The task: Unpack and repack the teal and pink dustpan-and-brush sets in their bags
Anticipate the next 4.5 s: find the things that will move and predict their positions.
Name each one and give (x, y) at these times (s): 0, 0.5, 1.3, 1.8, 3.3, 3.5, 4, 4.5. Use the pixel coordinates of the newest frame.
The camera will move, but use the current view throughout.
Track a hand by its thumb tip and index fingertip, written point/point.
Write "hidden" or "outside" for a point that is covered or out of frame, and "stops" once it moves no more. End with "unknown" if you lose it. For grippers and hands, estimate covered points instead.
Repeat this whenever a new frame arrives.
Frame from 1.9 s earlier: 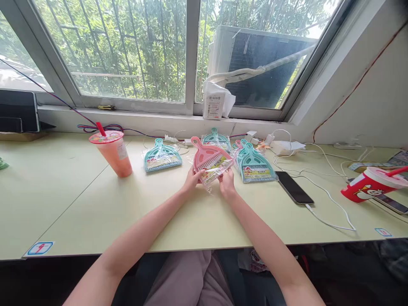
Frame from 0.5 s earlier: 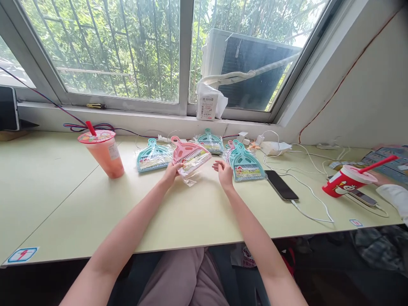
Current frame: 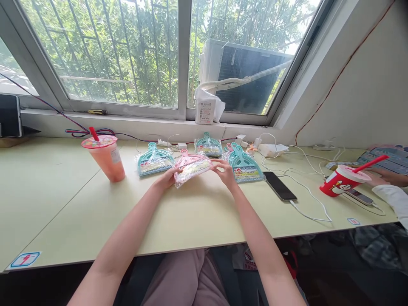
bagged pink dustpan-and-brush set: (193, 166) (193, 167) (200, 161) (201, 167) (199, 163) stops
left hand: (184, 171)/(186, 168) (185, 169)/(186, 170) (195, 175)/(196, 167) (195, 175)/(193, 162) (188, 168)/(185, 167) (188, 168)/(184, 167) (189, 168)/(185, 167) (193, 172)/(185, 166)
right hand: (211, 167)/(210, 169) (213, 165)/(210, 169) (219, 161)/(216, 159) (212, 167)/(213, 165) (208, 168)/(209, 166) stops

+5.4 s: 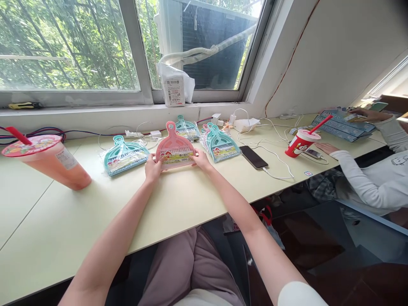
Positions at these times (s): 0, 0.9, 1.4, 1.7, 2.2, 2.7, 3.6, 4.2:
bagged pink dustpan-and-brush set: (175, 150) (174, 151) (173, 152) (174, 153) (137, 155) (126, 155) stops
left hand: (165, 157)/(160, 155) (164, 158)/(162, 163) (163, 158)/(162, 163) (159, 161)/(158, 164) (119, 167)/(115, 167) (113, 164)/(100, 160) (139, 162)/(142, 160) (141, 163)/(142, 163)
right hand: (188, 156)/(187, 152) (192, 155)/(188, 148) (191, 157)/(187, 150) (188, 160)/(186, 153) (156, 161)/(155, 154) (145, 157)/(146, 150) (147, 157)/(149, 156) (141, 163)/(134, 161)

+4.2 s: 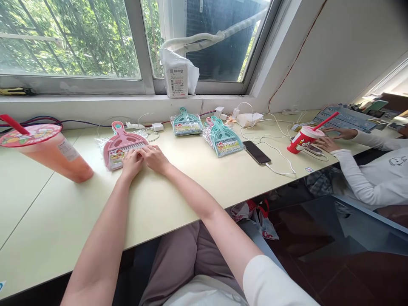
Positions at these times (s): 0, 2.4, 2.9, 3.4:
right hand: (144, 156)/(137, 154) (156, 171)/(150, 179) (152, 172)/(149, 180) (164, 161)/(157, 167)

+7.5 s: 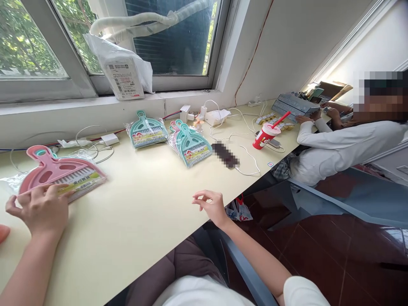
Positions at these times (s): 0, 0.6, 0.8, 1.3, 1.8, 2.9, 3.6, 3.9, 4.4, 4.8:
bagged pink dustpan-and-brush set: (61, 177) (61, 177) (61, 177) (62, 178) (63, 180) (65, 171) (65, 162) stops
left hand: (71, 192)/(73, 188) (79, 194)/(81, 190) (79, 196)/(82, 188) (75, 199)/(83, 188) (53, 201)/(59, 197) (36, 195)/(25, 187) (84, 175)/(88, 172) (85, 174)/(85, 171) (87, 171)/(84, 169) (95, 166)/(95, 166)
right hand: (192, 198)/(193, 200) (134, 205)/(125, 200) (105, 194)/(91, 189) (90, 198)/(77, 190) (95, 194)/(83, 184) (92, 189)/(84, 178) (91, 178)/(85, 170) (90, 177)/(86, 169) (79, 212)/(72, 209) (119, 223)/(117, 221)

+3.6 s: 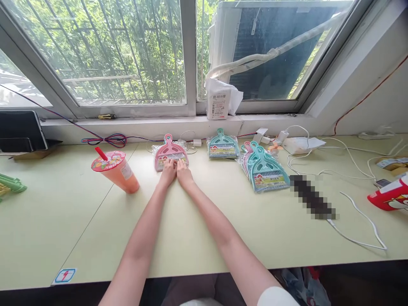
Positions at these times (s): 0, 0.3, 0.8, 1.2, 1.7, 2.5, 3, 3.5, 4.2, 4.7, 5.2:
teal dustpan: (266, 170) (266, 170) (266, 170) (266, 170) (266, 170) (269, 177) (208, 180) (203, 172) (201, 170) (213, 170) (214, 170)
teal hand brush: (266, 168) (266, 168) (266, 168) (266, 168) (266, 168) (268, 175) (207, 178) (202, 171) (202, 169) (214, 171) (215, 171)
clear plastic bag: (268, 174) (268, 174) (268, 174) (268, 174) (268, 174) (273, 184) (211, 188) (208, 182) (209, 187) (177, 169) (166, 170)
colorful paper label card: (270, 179) (270, 179) (270, 179) (270, 179) (270, 179) (274, 189) (211, 190) (206, 182) (208, 182) (220, 175) (222, 175)
left hand: (176, 166)/(178, 164) (176, 165)/(176, 163) (178, 164)/(176, 161) (183, 162)/(182, 162) (185, 160)/(186, 160) (183, 165)/(182, 173) (190, 171)/(204, 174) (194, 175)/(193, 170) (182, 168)/(190, 167) (167, 166)/(180, 166) (160, 167)/(168, 164)
right hand: (179, 169)/(177, 162) (179, 168)/(178, 162) (171, 190)/(168, 187) (191, 213)/(189, 210) (287, 169)/(286, 162) (295, 174)/(289, 173) (229, 171)/(225, 171) (208, 186)/(209, 187) (214, 176)/(218, 175) (228, 169)/(230, 170) (231, 171)/(233, 170)

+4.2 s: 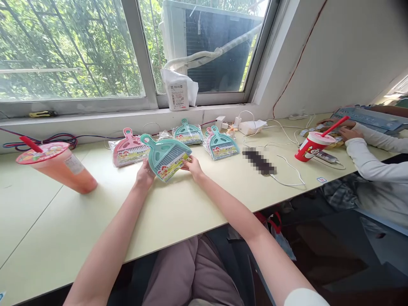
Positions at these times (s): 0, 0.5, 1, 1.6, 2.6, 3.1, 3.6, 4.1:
teal dustpan: (166, 157) (178, 156) (179, 156) (172, 160) (174, 165) (155, 161) (156, 181) (160, 182)
teal hand brush: (167, 156) (179, 156) (180, 156) (175, 161) (180, 170) (192, 159) (194, 180) (195, 178)
clear plastic bag: (168, 162) (135, 153) (121, 153) (113, 171) stops
colorful paper label card: (173, 166) (183, 157) (186, 157) (179, 162) (196, 182) hidden hidden hidden
left hand: (144, 157)/(154, 156) (128, 157)/(144, 157) (120, 160)/(130, 156) (165, 160)/(170, 162) (174, 164)/(175, 163) (142, 155)/(145, 159) (152, 169)/(152, 173) (156, 172)/(153, 172)
right hand: (179, 159)/(182, 158) (191, 152)/(193, 152) (194, 152)/(196, 152) (188, 156)/(189, 154) (176, 161)/(181, 159) (191, 150)/(193, 152) (190, 168)/(194, 169) (194, 166)/(194, 164)

